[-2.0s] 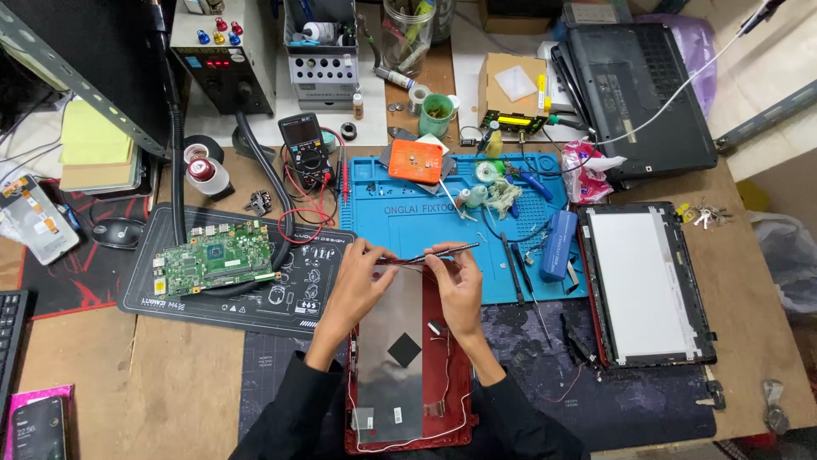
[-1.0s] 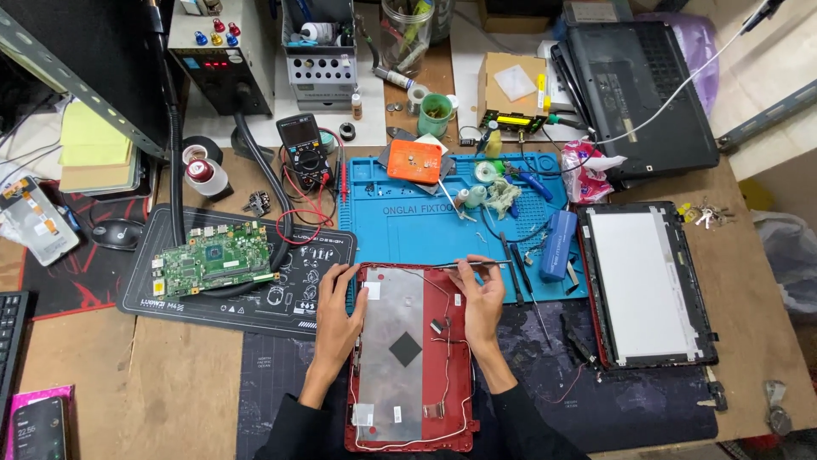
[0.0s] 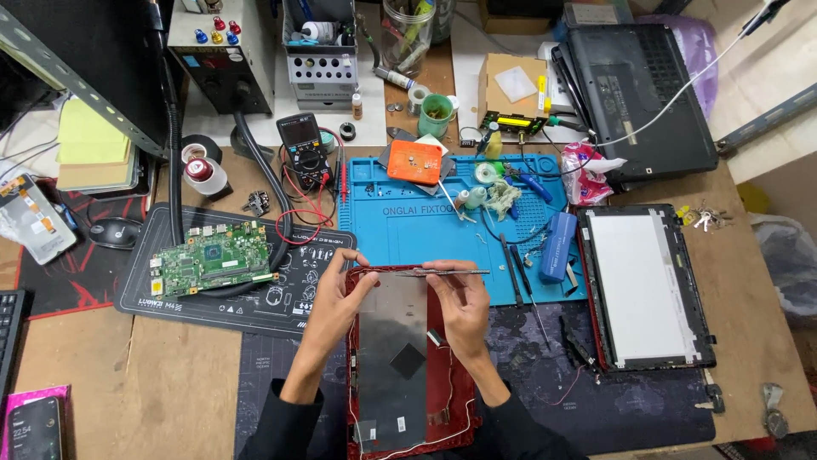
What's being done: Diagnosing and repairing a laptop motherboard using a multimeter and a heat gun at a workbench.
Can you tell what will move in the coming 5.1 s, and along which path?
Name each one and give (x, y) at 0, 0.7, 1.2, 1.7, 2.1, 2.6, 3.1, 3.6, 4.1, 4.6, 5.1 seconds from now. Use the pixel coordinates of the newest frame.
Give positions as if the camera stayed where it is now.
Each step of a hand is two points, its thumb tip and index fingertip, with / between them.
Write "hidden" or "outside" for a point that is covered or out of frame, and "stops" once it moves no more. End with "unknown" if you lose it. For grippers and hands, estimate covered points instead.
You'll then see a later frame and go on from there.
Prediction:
red laptop lid cover: (411, 363) (412, 363) (413, 363) (417, 363) (417, 363) (426, 358) (428, 359) (430, 359) (429, 356) (426, 351) (423, 349)
metal tweezers: (449, 272) (463, 277) (469, 278) (448, 279) (449, 277) (461, 266) (443, 270) (447, 273) (457, 273) stops
left hand: (374, 276)/(367, 265) (378, 278)/(370, 266) (378, 283)/(374, 269) (382, 286)/(379, 268) (379, 285)/(378, 268) (388, 293)/(390, 271) (392, 297)/(396, 280) (393, 296)/(399, 276) (391, 292)/(399, 276) (386, 288)/(394, 274) (384, 288)/(388, 281)
right hand: (432, 273)/(434, 267) (441, 278)/(445, 277) (446, 276)/(452, 271) (424, 278)/(430, 275) (424, 279)/(430, 278) (437, 266)/(441, 261) (424, 277)/(428, 265) (428, 277)/(430, 269) (439, 276)/(443, 269) stops

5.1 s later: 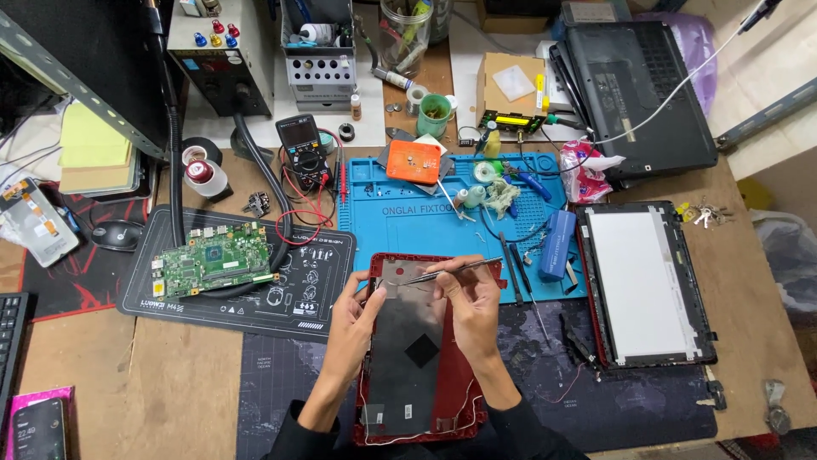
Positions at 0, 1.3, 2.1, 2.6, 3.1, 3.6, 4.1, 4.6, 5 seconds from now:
red laptop lid cover: (424, 349) (426, 329) (428, 329) (429, 329) (429, 329) (428, 329) (428, 329) (426, 321) (423, 316)
metal tweezers: (457, 268) (433, 271) (433, 270) (440, 276) (436, 273) (433, 274) (436, 275) stops
left hand: (385, 288)/(388, 282) (385, 283)/(381, 258) (368, 283)/(381, 259) (373, 282)/(391, 266) (375, 283)/(396, 269) (375, 282)/(396, 267) (376, 283)/(391, 265) (385, 295)/(384, 266) (366, 287)/(378, 267)

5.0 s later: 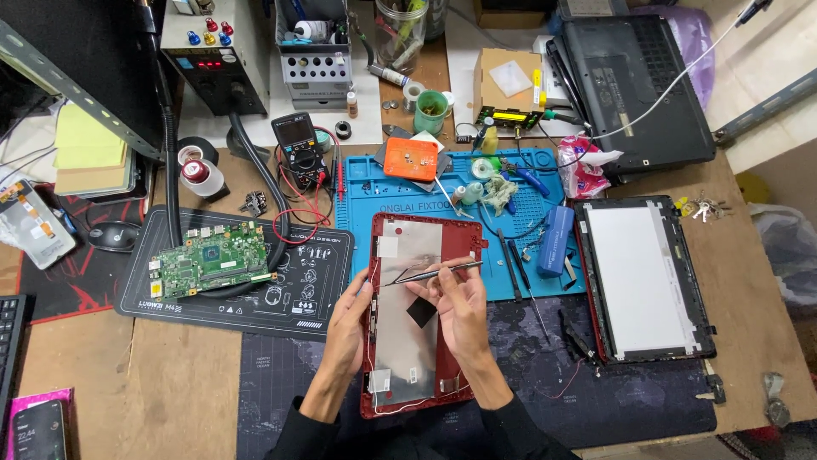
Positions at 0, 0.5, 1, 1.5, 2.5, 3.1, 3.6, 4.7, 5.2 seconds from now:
red laptop lid cover: (421, 313) (416, 309) (413, 307) (413, 294) (415, 295) (410, 294) (403, 300) (411, 313) (413, 314)
metal tweezers: (439, 272) (450, 269) (444, 276) (420, 296) (424, 291) (419, 296) (501, 317) (472, 307) (508, 316)
left hand: (364, 285)/(375, 265) (360, 280)/(373, 261) (356, 278)/(367, 258) (350, 278)/(355, 256) (353, 279)/(355, 256) (348, 275)/(355, 254) (353, 264)/(354, 249) (378, 260)/(386, 246) (377, 260)/(386, 247)
right hand: (444, 269)/(447, 263) (460, 268)/(462, 264) (454, 273)/(455, 268) (420, 302)/(422, 293) (423, 295)/(424, 288) (422, 298)/(421, 289) (497, 307)/(483, 310) (444, 312)/(456, 322) (487, 312)/(487, 303)

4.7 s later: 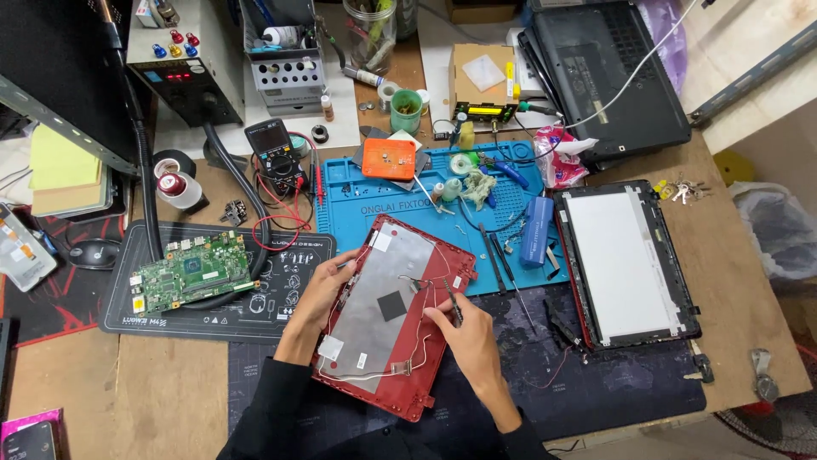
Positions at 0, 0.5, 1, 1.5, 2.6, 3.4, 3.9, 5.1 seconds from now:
red laptop lid cover: (397, 313) (400, 315) (418, 303) (484, 311) (632, 263) stops
metal tweezers: (453, 304) (489, 311) (496, 323) (553, 318) (700, 261) (455, 244) (453, 254) (453, 254)
green laptop motherboard: (194, 270) (194, 270) (194, 270) (194, 270) (194, 270) (194, 270) (194, 270) (223, 265)
left hand: (359, 262)/(367, 249) (358, 262)/(368, 249) (366, 267)/(370, 251) (431, 287)/(421, 260) (606, 271)/(585, 248) (447, 266)/(456, 251) (316, 277)/(323, 261) (185, 283)/(168, 271)
right hand: (427, 310)/(440, 320) (470, 308)/(470, 299) (476, 322)/(475, 306) (544, 318)/(541, 299) (692, 268)/(693, 255) (459, 262)/(458, 237) (331, 271)/(330, 252) (270, 271)/(277, 233)

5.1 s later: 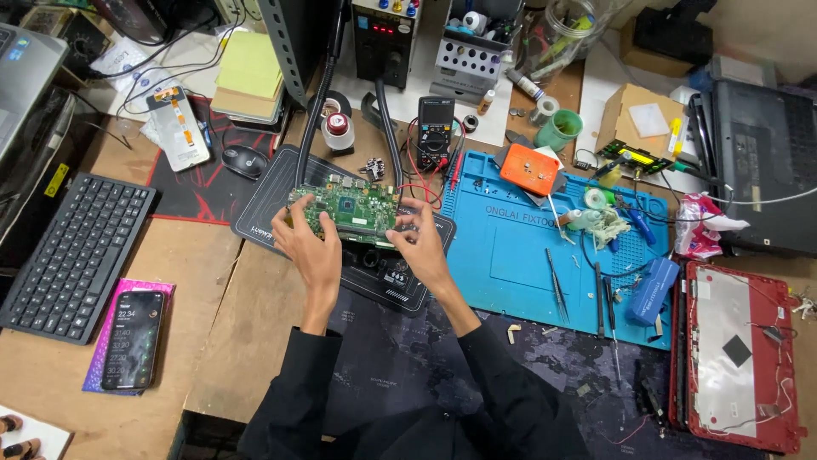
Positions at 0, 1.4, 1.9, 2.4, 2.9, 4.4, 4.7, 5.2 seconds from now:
green laptop motherboard: (347, 212) (472, 274) (466, 272) (466, 270) (466, 274) (467, 273) (477, 276) (477, 276)
left hand: (320, 217)/(311, 201) (436, 266)/(439, 251) (439, 265)/(441, 251) (439, 266)/(441, 252) (441, 269)/(443, 255) (442, 262)/(441, 245) (498, 214)/(495, 204) (504, 172)/(501, 168)
right hand: (389, 234)/(406, 201) (536, 308)/(532, 282) unknown

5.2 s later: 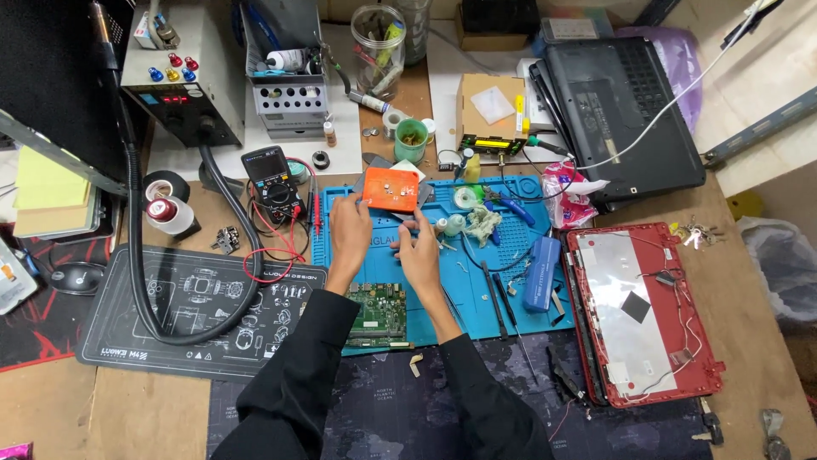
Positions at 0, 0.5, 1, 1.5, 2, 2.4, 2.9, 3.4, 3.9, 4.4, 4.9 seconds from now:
green laptop motherboard: (373, 314) (373, 314) (373, 314) (373, 314) (373, 314) (373, 314) (361, 314) (356, 316) (355, 318) (366, 333) (438, 317)
orange screw tray: (391, 189) (389, 188) (369, 212) (360, 238) (352, 261) (365, 259) stops
thin silver metal tool: (426, 232) (425, 236) (424, 242) (409, 251) (440, 274) (446, 287) (435, 324) stops
left hand: (362, 201)/(361, 196) (361, 199)/(359, 191) (341, 232)/(339, 221) (330, 259)/(327, 247) (321, 280)/(319, 267) (338, 277)/(335, 264) (338, 278)/(344, 262) (311, 324)/(310, 299) (312, 352)/(312, 325) (349, 379)/(341, 349) (367, 368)/(351, 322)
right hand: (403, 227)/(417, 209) (399, 230)/(415, 211) (391, 257)/(399, 236) (412, 251)/(409, 246) (460, 278)/(459, 275) (470, 291)/(469, 283) (403, 332)/(402, 313) (399, 341)/(401, 319) (401, 345)/(400, 328) (375, 368)/(387, 333) (429, 349)/(441, 341)

